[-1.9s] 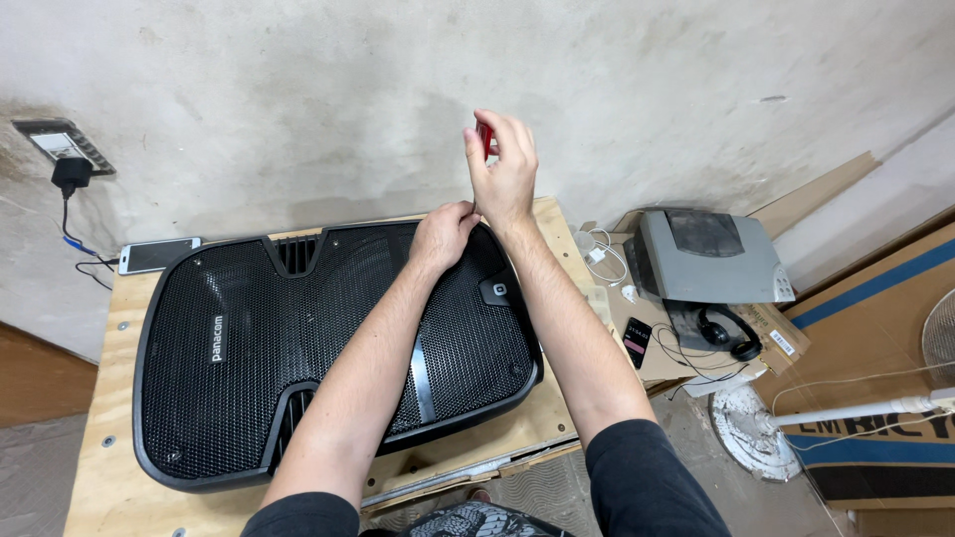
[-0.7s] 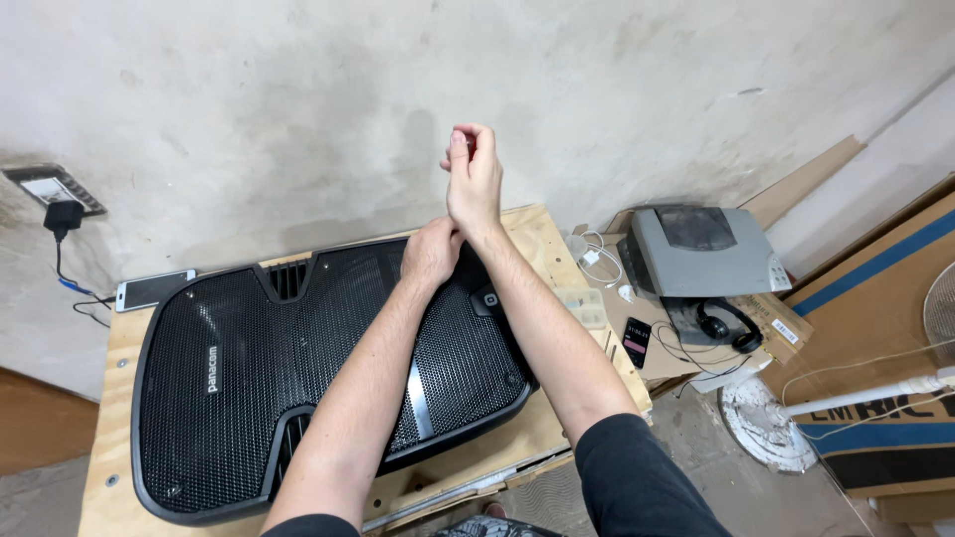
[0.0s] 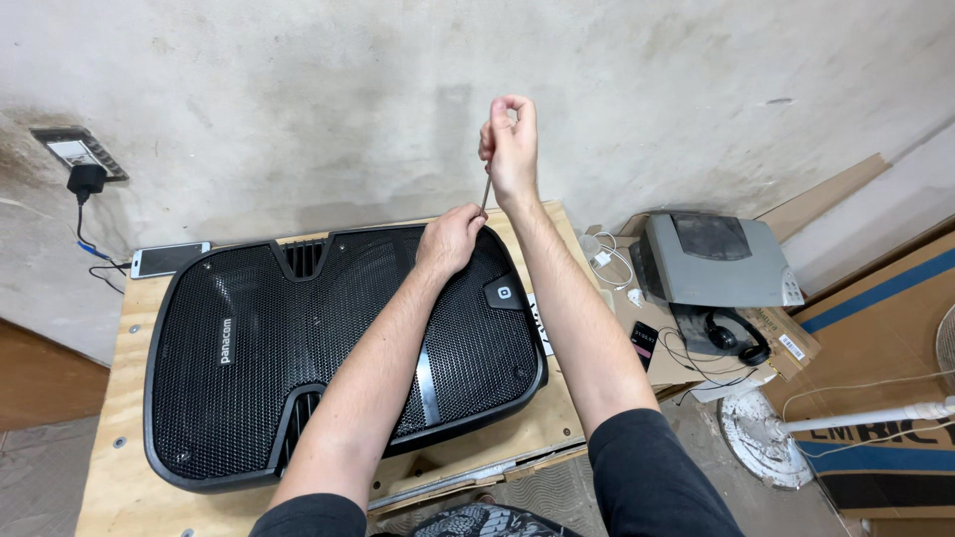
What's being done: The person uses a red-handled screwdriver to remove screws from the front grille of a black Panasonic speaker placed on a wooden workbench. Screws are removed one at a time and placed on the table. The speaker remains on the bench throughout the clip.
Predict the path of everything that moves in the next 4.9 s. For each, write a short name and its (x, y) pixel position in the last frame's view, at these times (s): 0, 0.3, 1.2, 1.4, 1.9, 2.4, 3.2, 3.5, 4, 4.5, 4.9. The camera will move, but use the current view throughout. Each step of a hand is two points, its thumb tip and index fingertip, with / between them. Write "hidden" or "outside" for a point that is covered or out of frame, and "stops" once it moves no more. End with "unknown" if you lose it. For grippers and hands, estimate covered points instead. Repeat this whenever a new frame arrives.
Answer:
right hand: (500, 102)/(492, 110) (498, 109)/(479, 112) (511, 114)/(476, 120) (491, 120)/(488, 123) (493, 119)/(469, 126) (503, 113)/(482, 117) (485, 119)/(477, 115) (498, 121)/(465, 127) (502, 121)/(472, 132) (509, 122)/(470, 134) (498, 122)/(468, 137)

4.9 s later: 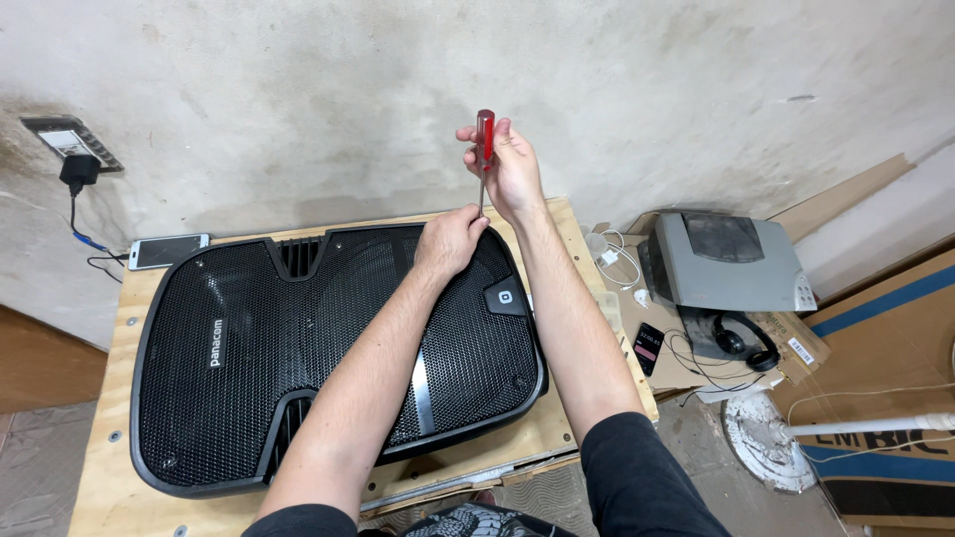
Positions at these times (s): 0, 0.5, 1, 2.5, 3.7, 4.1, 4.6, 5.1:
red-handled screwdriver: (483, 167) (487, 159) (489, 155) (482, 149) (478, 139) (478, 134) (489, 142) (461, 202)
small metal screw: hidden hidden hidden hidden hidden (479, 216) (535, 262) (569, 365)
left hand: (486, 219)/(477, 228) (484, 217)/(477, 227) (483, 219)/(480, 223) (481, 221)/(476, 224) (469, 209)/(472, 215) (468, 205)/(474, 214) (472, 210)/(479, 217) (457, 206)/(467, 212)
right hand: (506, 117)/(475, 132) (503, 127)/(474, 129) (489, 129)/(483, 132) (475, 139)/(479, 137) (472, 232)/(478, 227) (477, 218)/(474, 214) (542, 266)/(537, 256) (581, 359)/(584, 360)

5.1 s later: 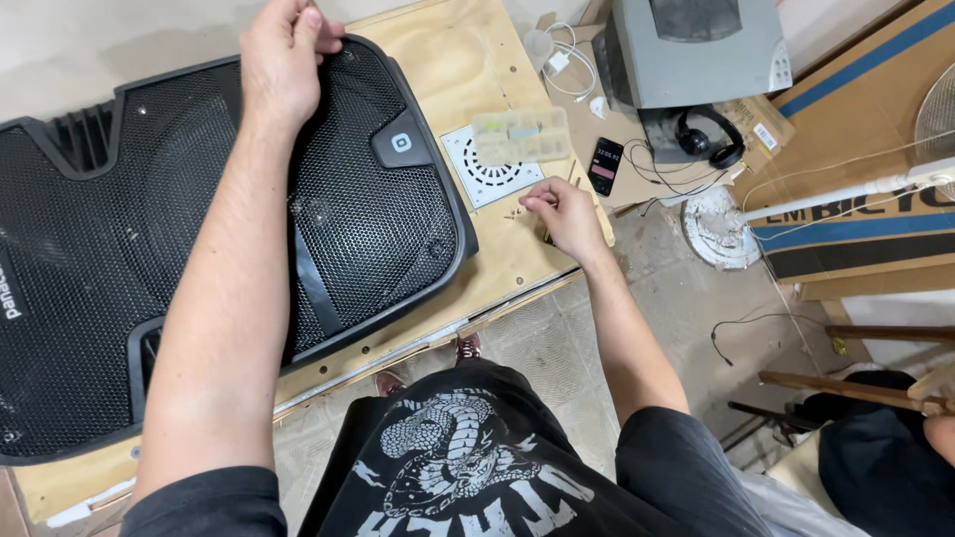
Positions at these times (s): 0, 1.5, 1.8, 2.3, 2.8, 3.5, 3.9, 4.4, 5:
red-handled screwdriver: (312, 4) hidden hidden outside outside outside outside outside (34, 13)
small metal screw: (522, 201) (512, 223) (503, 219) (503, 219) (503, 219) hidden hidden hidden hidden
left hand: (308, 13)/(328, 21) (301, 12)/(330, 22) (299, 14)/(326, 23) (297, 14)/(312, 25) (218, 86)/(239, 86) (136, 107)/(146, 91) (135, 114)/(144, 102) (143, 113)/(152, 102) (123, 113)/(139, 96)
right hand: (524, 200)/(527, 200) (517, 224)/(519, 216) (523, 212)/(523, 202) (521, 179)/(519, 176) (324, 89)/(321, 39) outside outside outside outside

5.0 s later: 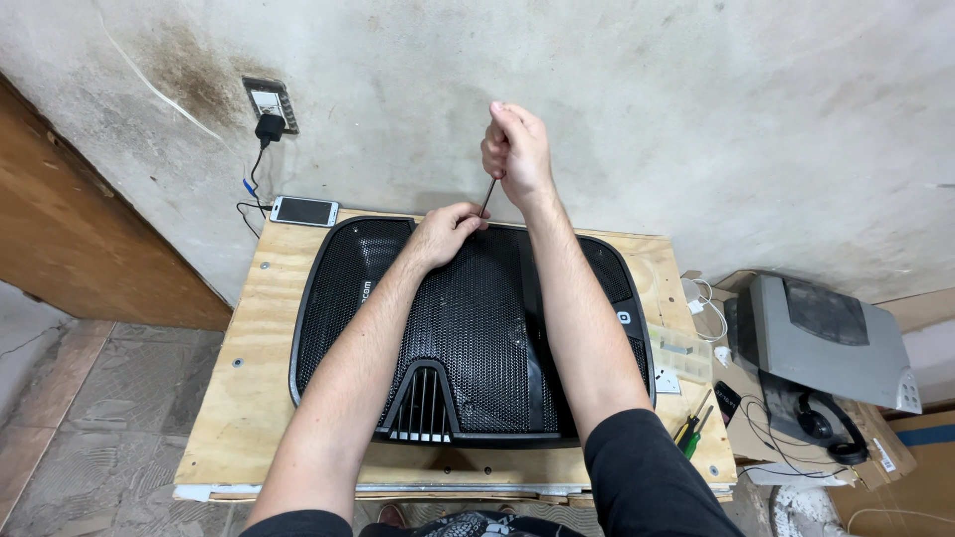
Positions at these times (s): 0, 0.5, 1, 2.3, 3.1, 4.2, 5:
red-handled screwdriver: (500, 167) (488, 163) (478, 170) (482, 165) (480, 164) (489, 171) (483, 174)
right hand: (494, 105)/(504, 137) (506, 94)/(486, 120) (495, 107)/(464, 116) (490, 116)/(482, 103) (470, 133)/(474, 110) (509, 117)/(497, 105) (511, 113)/(478, 127)

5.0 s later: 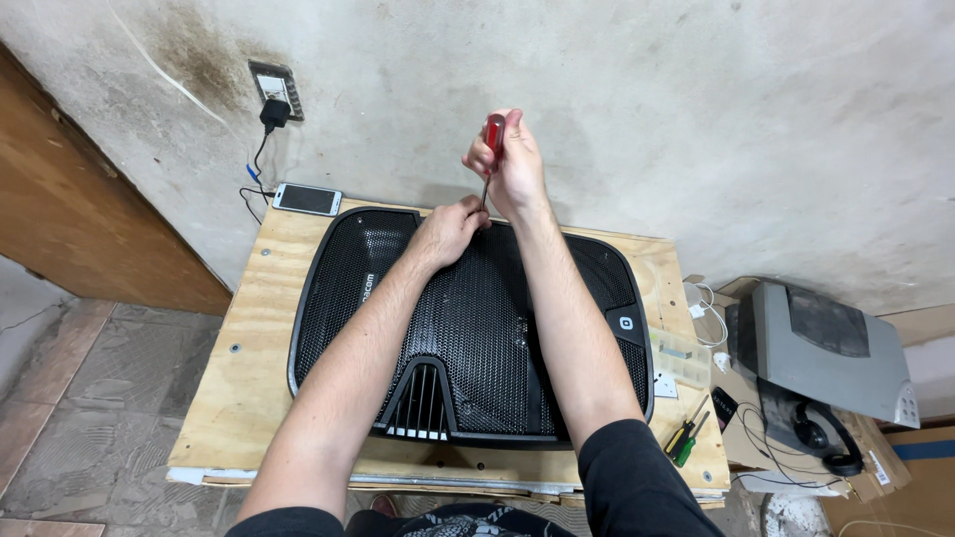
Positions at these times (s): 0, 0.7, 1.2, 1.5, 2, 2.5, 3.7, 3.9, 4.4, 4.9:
red-handled screwdriver: (491, 169) (492, 161) (491, 158) (492, 159) (488, 151) (496, 155) (491, 150) stops
left hand: (488, 213)/(487, 219) (489, 213)/(486, 218) (486, 213)/(486, 217) (473, 217)/(482, 213) (472, 138)/(463, 94) (519, 132)/(520, 106) (519, 147)/(493, 123) (525, 140)/(501, 118) (537, 113)/(490, 119) (532, 139)/(495, 122)
right hand: (522, 108)/(487, 121) (504, 114)/(492, 121) (486, 126)/(488, 122) (474, 182)/(473, 175) (470, 201)/(469, 200) stops

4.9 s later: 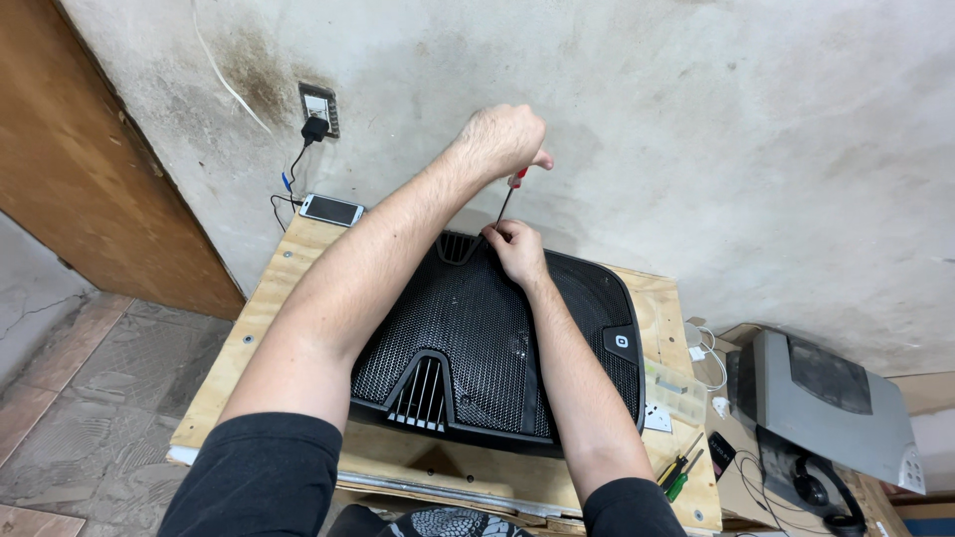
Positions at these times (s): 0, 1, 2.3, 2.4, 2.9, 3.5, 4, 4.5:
left hand: (552, 174)/(520, 157) (539, 168)/(536, 160) (550, 165)/(543, 157) (552, 156)/(520, 141) (538, 166)/(557, 147) (549, 171)/(546, 145) (543, 165)/(553, 151) (544, 166)/(556, 133)

